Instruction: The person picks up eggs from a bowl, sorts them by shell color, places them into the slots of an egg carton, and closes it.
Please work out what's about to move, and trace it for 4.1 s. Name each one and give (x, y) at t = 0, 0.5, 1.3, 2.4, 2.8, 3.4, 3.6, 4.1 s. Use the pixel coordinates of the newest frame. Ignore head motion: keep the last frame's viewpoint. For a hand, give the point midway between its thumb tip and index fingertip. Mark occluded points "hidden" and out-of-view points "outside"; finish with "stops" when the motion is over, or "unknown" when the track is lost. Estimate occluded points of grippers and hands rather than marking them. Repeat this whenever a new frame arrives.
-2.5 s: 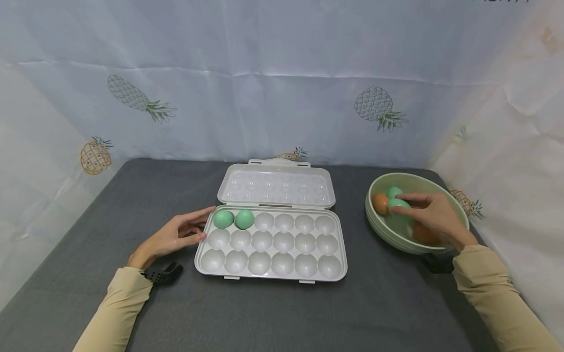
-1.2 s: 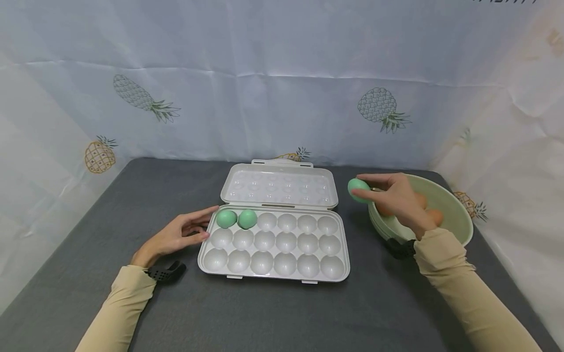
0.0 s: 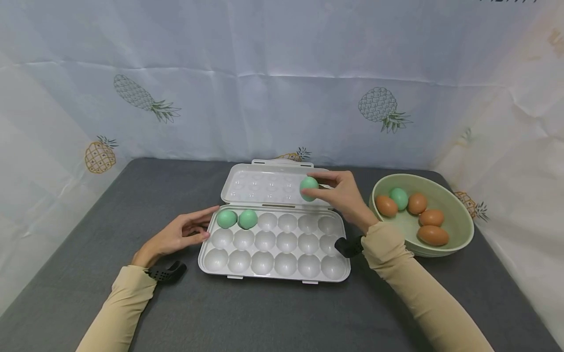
green egg: (308, 189) (282, 191) (269, 208) (266, 220) stops
right hand: (306, 184) (278, 189) (263, 207) (260, 222) (260, 221) (260, 212) (262, 207) (270, 198)

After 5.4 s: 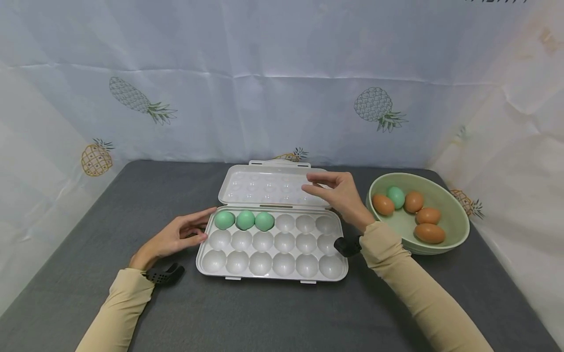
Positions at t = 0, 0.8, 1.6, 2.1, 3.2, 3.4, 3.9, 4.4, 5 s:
green egg: (395, 198) (395, 198) (395, 198) (395, 198) (393, 199) (391, 199) (388, 201) (388, 192) (387, 183)
right hand: (306, 182) (342, 173) (382, 171) (397, 180) (392, 191) (389, 193) (385, 195) (387, 184) (388, 178)

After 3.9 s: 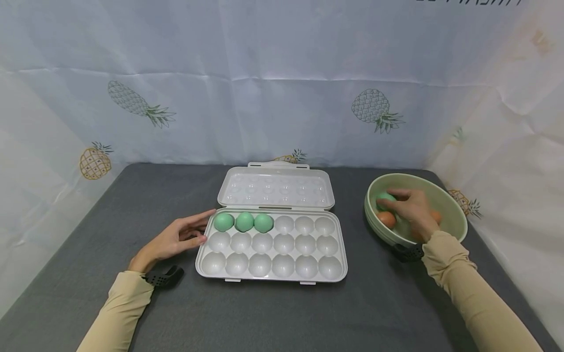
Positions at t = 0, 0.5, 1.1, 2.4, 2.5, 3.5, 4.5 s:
green egg: (386, 201) (386, 192) (385, 184) (342, 184) (338, 185) (306, 189) (287, 207)
right hand: (384, 195) (385, 185) (386, 179) (342, 181) (339, 181) (302, 187) (283, 206)

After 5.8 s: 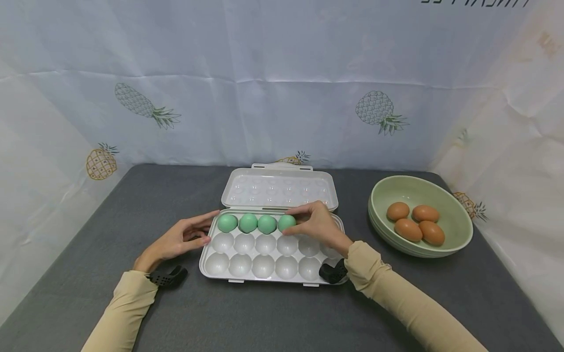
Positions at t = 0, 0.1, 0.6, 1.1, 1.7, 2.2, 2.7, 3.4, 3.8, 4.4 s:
right hand: (282, 226) (282, 227) (282, 227) (282, 223) (287, 203) (313, 192) (343, 187) (372, 191) (390, 192) (411, 206)

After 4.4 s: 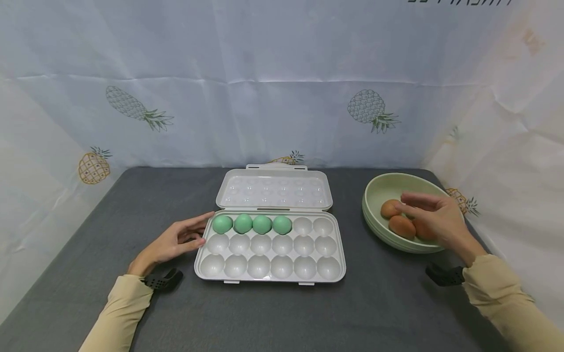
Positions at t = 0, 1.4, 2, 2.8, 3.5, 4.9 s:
brown egg: (402, 227) (399, 227) (396, 224) (392, 199) (375, 190) (315, 191)
right hand: (403, 203) (399, 224) (397, 219) (397, 196) (379, 186) (313, 189)

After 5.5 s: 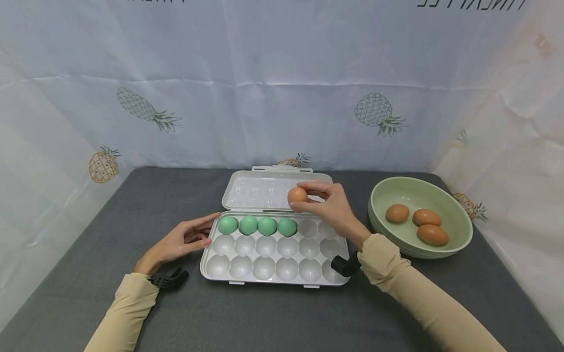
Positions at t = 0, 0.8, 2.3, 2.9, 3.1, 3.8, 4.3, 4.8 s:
brown egg: (298, 198) (254, 212) (223, 242) stops
right hand: (295, 197) (247, 213) (212, 245) (213, 245) (213, 244) (219, 226) (235, 214) (265, 203)

